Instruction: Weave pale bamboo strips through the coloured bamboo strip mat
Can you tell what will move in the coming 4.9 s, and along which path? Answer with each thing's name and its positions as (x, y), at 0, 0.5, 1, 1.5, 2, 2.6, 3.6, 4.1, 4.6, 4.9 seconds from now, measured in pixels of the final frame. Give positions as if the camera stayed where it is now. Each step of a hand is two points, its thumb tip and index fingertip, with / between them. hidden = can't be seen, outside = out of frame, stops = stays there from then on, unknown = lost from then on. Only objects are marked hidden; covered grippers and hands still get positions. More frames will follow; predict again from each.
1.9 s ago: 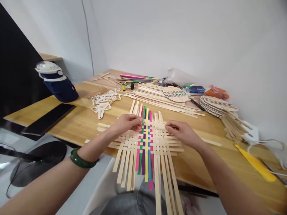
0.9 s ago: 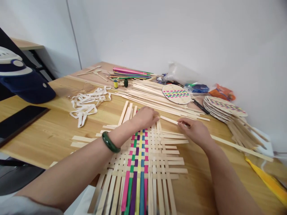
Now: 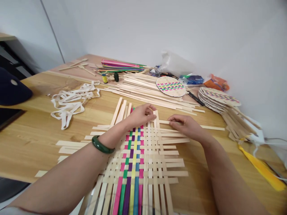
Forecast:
long pale bamboo strip: (203, 127) (205, 126) (204, 127) (206, 128) (206, 129) (205, 127) (208, 128) (213, 126) (206, 130) (211, 129)
right hand: (170, 123)/(169, 124) (170, 124)/(170, 125) (171, 123)/(170, 125) (171, 123)/(171, 125) (170, 123)/(170, 124) (172, 124)/(171, 125) (171, 125)/(171, 126) (176, 126)/(170, 125) (171, 127)/(167, 127) (174, 124)/(168, 123)

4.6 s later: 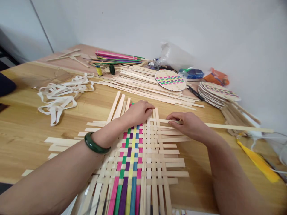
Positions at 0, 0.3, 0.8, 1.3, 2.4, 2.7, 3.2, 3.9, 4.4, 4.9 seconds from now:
long pale bamboo strip: (208, 125) (213, 124) (215, 124) (205, 125) (207, 118) (206, 117) (218, 115) (200, 123) (197, 122) (196, 120)
left hand: (151, 110)/(155, 110) (152, 110)/(156, 108) (148, 109)/(157, 106) (148, 109)/(159, 107) (145, 108)/(150, 109) (148, 110)/(151, 113) (146, 115)/(153, 112) (145, 114)/(153, 110) (145, 115)/(149, 112) (147, 118)/(154, 110)
right hand: (170, 122)/(166, 122) (173, 119)/(167, 118) (174, 118)/(168, 118) (167, 120)/(162, 120) (171, 117)/(166, 117) (172, 117)/(167, 118) (178, 115)/(173, 117) (168, 121)/(164, 121) stops

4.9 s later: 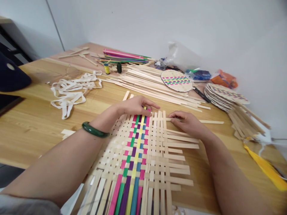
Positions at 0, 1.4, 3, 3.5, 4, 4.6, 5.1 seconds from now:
long pale bamboo strip: (202, 121) (214, 120) (194, 121) (192, 119) (188, 119) (200, 119) (204, 126)
woven bamboo mat with coloured strips: (135, 156) (134, 155) (137, 150) (138, 152) (136, 155) (139, 149) (138, 150)
left hand: (152, 116)/(159, 109) (149, 112)/(159, 109) (144, 98)/(135, 95) (155, 102)/(151, 92) (152, 117)/(149, 118) (152, 118)/(153, 119) (151, 117)/(154, 118)
right hand: (171, 120)/(168, 120) (173, 118)/(170, 115) (165, 112)/(167, 103) (165, 113)/(166, 102) (162, 115)/(163, 104) (171, 119)/(168, 121) (172, 123)/(170, 127)

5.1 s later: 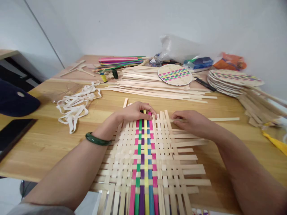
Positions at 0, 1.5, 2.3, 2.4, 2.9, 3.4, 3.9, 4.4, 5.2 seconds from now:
long pale bamboo strip: (210, 119) (201, 113) (205, 118) (205, 118) (211, 122) (225, 129) (175, 123) (217, 125) (204, 116)
left hand: (153, 118)/(155, 118) (150, 121)/(157, 119) (152, 109)/(150, 114) (152, 108)/(151, 112) (150, 115)/(154, 110) (151, 116)/(154, 110) (150, 121)/(155, 114) (149, 118)/(155, 112) (149, 114)/(153, 109)
right hand: (175, 121)/(174, 125) (174, 118)/(172, 121) (171, 120)/(167, 123) (170, 120)/(168, 123) (173, 121)/(172, 125) (173, 123)/(175, 127) (172, 125)/(177, 129) (171, 119)/(170, 121) (169, 117)/(168, 118)

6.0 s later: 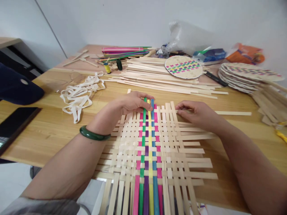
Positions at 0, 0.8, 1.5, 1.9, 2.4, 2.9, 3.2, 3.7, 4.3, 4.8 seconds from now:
long pale bamboo strip: (217, 113) (214, 109) (213, 109) (214, 109) (215, 110) (217, 110) (217, 111) (217, 112) (227, 118) (230, 118)
left hand: (154, 110)/(156, 100) (155, 111)/(157, 105) (155, 110)/(159, 104) (150, 99)/(154, 97) (149, 99)/(153, 101) (151, 97)/(155, 95) (147, 99)/(150, 101) (147, 100)/(148, 101) (149, 99)/(146, 99) (147, 99)/(146, 99)
right hand: (177, 112)/(176, 113) (179, 111)/(176, 112) (178, 111)/(176, 112) (179, 111)/(176, 111) (179, 112)/(175, 112) (178, 111)/(176, 112) (178, 112)/(176, 113) (178, 112)/(177, 113) (180, 113)/(181, 115) (180, 114)/(183, 116)

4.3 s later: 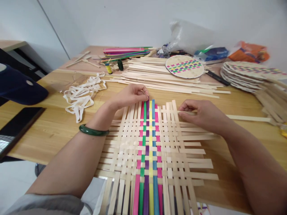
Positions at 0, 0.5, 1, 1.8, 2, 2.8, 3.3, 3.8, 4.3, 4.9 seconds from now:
long pale bamboo strip: (228, 117) (231, 118) (229, 116) (220, 115) (221, 115) (220, 116) (212, 112) (210, 109) (206, 104) (206, 104)
left hand: (150, 99)/(147, 99) (148, 98)/(147, 99) (148, 98)/(146, 99) (152, 105)/(148, 106) (151, 107)/(146, 106) unknown
right hand: (180, 113)/(182, 114) (180, 113)/(184, 115) (180, 113)/(183, 114) (177, 112)/(176, 113) (177, 112)/(176, 113) (177, 111)/(176, 112) (178, 109)/(174, 110) (177, 108)/(174, 109) stops

